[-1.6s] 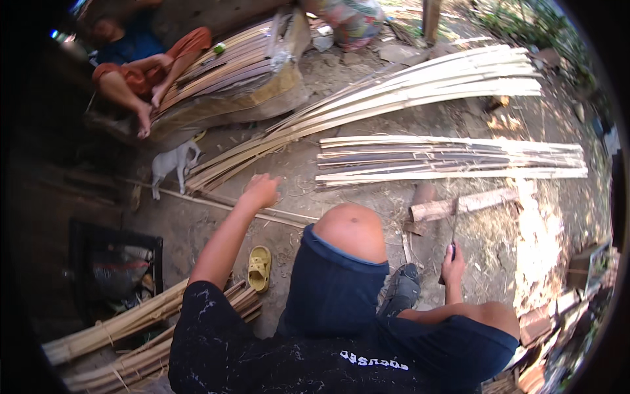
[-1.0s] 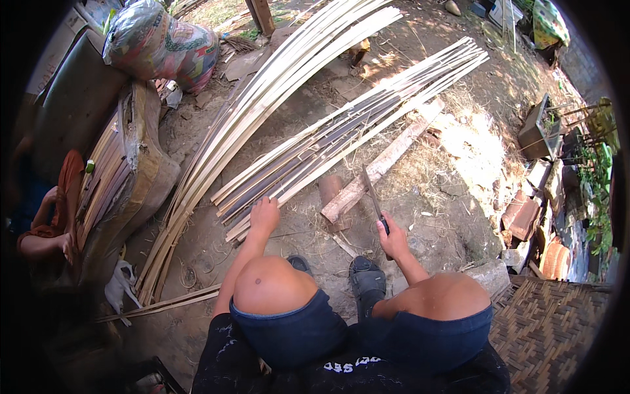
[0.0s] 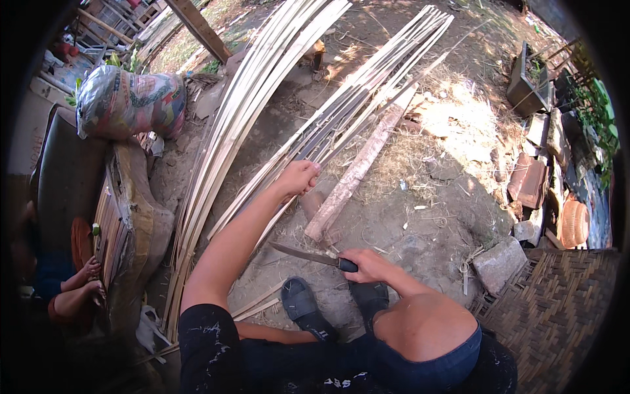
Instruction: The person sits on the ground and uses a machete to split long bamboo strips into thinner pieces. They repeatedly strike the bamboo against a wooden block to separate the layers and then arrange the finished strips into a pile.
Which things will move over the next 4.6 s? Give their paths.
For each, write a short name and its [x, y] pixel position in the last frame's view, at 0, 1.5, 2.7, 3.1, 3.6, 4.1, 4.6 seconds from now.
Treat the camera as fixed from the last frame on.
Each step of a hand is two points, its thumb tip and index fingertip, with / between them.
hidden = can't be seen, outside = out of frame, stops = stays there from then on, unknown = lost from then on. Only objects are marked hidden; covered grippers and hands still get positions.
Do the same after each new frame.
machete with dark handle: [320, 258] [343, 191] [319, 237] [302, 241] [358, 211] [348, 210] [355, 207]
single long bamboo strip: [369, 120] [377, 157] [378, 155] [373, 156] [374, 153] [369, 162] [360, 177]
left hand: [320, 167]/[318, 178] [377, 161]/[377, 168] [373, 159]/[375, 165] [365, 167]/[365, 172] [294, 244]/[294, 249] [290, 255]/[290, 265] [260, 283]/[260, 291]
right hand: [345, 272]/[340, 255] [356, 250]/[353, 251] [343, 271]/[339, 264] [341, 278]/[339, 280] [373, 238]/[377, 220] [364, 233]/[370, 223] [368, 227]/[373, 216]

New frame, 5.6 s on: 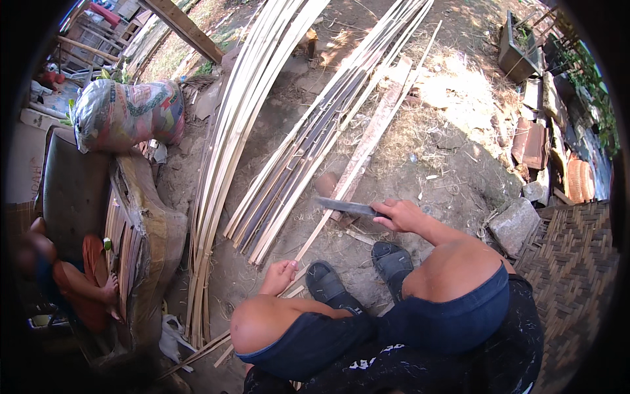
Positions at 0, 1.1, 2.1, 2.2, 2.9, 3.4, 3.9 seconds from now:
machete with dark handle: [354, 208] [381, 173] [428, 142] [431, 138] [376, 173] [385, 163] [381, 163]
single long bamboo strip: [366, 160] [366, 170] [366, 164] [368, 157] [358, 177] [358, 173] [348, 184]
left hand: [295, 263]/[298, 273] [295, 262]/[298, 272] [310, 251]/[305, 255] [310, 251]/[306, 255] [297, 264]/[296, 268] [301, 245]/[301, 254] [279, 273]/[281, 288]
right hand: [385, 203]/[387, 194] [395, 185]/[398, 177] [420, 168]/[425, 165] [423, 163]/[429, 161] [387, 193]/[391, 184] [396, 189]/[399, 181] [391, 192]/[395, 184]

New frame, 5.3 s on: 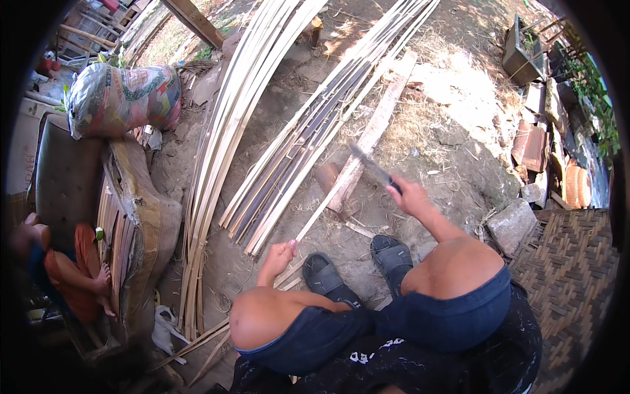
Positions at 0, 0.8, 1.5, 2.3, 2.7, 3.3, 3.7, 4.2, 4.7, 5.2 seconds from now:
machete with dark handle: [377, 170] [376, 177] [415, 146] [387, 170] [378, 171] [387, 231] [385, 236] [394, 255] stops
single long bamboo strip: [349, 175] [348, 177] [348, 171] [344, 179] [344, 180] [206, 284] [225, 323] [237, 296] hidden hidden
small bunch of thin bamboo strips: [211, 333] [211, 333] [211, 333] [211, 333] [211, 333] [211, 333] [211, 333] [211, 333] [215, 360] [212, 388]
left hand: [296, 237]/[299, 251] [290, 247]/[291, 258] [311, 231]/[308, 239] [308, 231]/[305, 241] [310, 221]/[312, 229] [302, 217]/[297, 221] [250, 289]/[239, 284] [244, 279]/[253, 303] [247, 288]/[250, 288] [241, 284]/[247, 279]
right hand: [388, 192]/[390, 183] [393, 197]/[393, 185] [409, 175]/[413, 169] [395, 193]/[398, 185] [409, 172]/[412, 165] [408, 171]/[411, 160] [409, 174]/[412, 162] [424, 168]/[424, 156] [429, 150]/[424, 137] [346, 145]/[323, 126]

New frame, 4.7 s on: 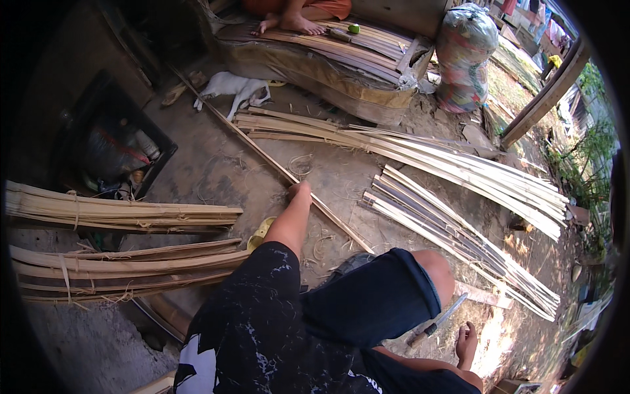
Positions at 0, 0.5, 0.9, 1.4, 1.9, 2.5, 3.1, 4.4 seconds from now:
small bunch of thin bamboo strips: [287, 175] [289, 179] [316, 202] [323, 195] [319, 224] [365, 236] [359, 241] [372, 229]
left hand: [300, 185]/[296, 187] [321, 184]/[324, 190] [390, 227]/[395, 234] [272, 187]/[294, 197] [301, 181]/[309, 186] [377, 207]/[383, 214] [296, 177]/[306, 176] [369, 196]/[380, 202]
right hand: [461, 328]/[467, 321] [499, 277]/[506, 260] [426, 278]/[426, 263] [451, 290]/[460, 289] [468, 287]/[482, 272] [449, 290]/[453, 282] [478, 290]/[478, 298] [459, 274]/[471, 246]

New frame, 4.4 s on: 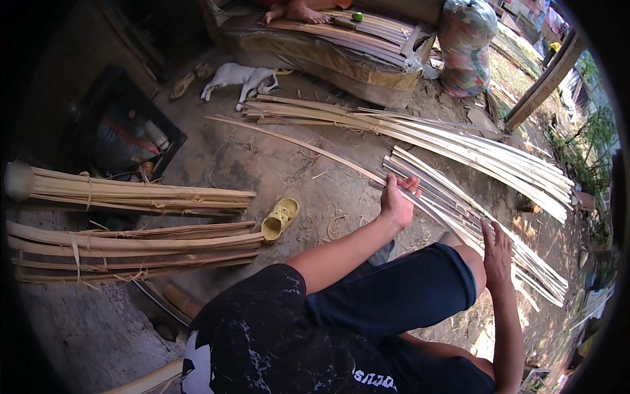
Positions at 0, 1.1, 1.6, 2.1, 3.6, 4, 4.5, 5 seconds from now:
small bunch of thin bamboo strips: [394, 187] [473, 241] [464, 194] [423, 187] [406, 223] [405, 220] [406, 229] [467, 235]
left hand: [386, 174]/[397, 180] [302, 130]/[312, 136] [455, 177]/[461, 180] [467, 216]/[469, 219] [298, 127]/[325, 143] [317, 189]/[323, 150] [324, 201]/[319, 181] [327, 200]/[318, 194]
right hand: [475, 249]/[486, 221] [495, 259]/[497, 261] [495, 218]/[515, 180] [446, 206]/[455, 195] [449, 249]/[453, 238] [449, 249]/[454, 239] [447, 247]/[450, 242] [450, 236]/[466, 231]

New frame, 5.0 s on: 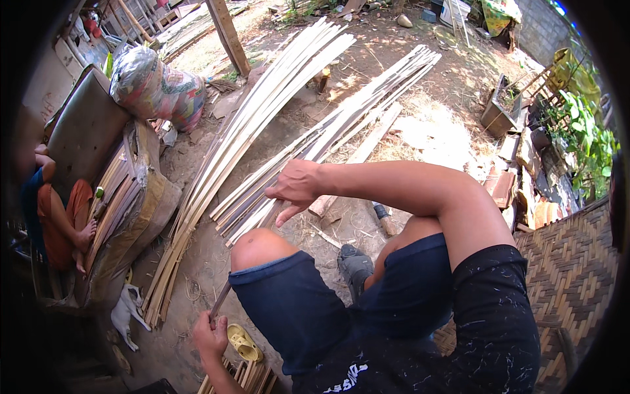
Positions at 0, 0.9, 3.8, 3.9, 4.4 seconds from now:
small bunch of thin bamboo strips: [290, 192] [319, 190] [304, 220] [318, 216] [301, 230]
left hand: [219, 316]/[215, 319] [246, 280]/[243, 289] [237, 295]/[237, 296] [256, 269]/[254, 265] [319, 203]/[312, 204]
right hand: [278, 220]/[285, 194] [307, 197]/[319, 192] [333, 162]/[325, 172] [343, 159]/[336, 170] [342, 155]/[335, 167]

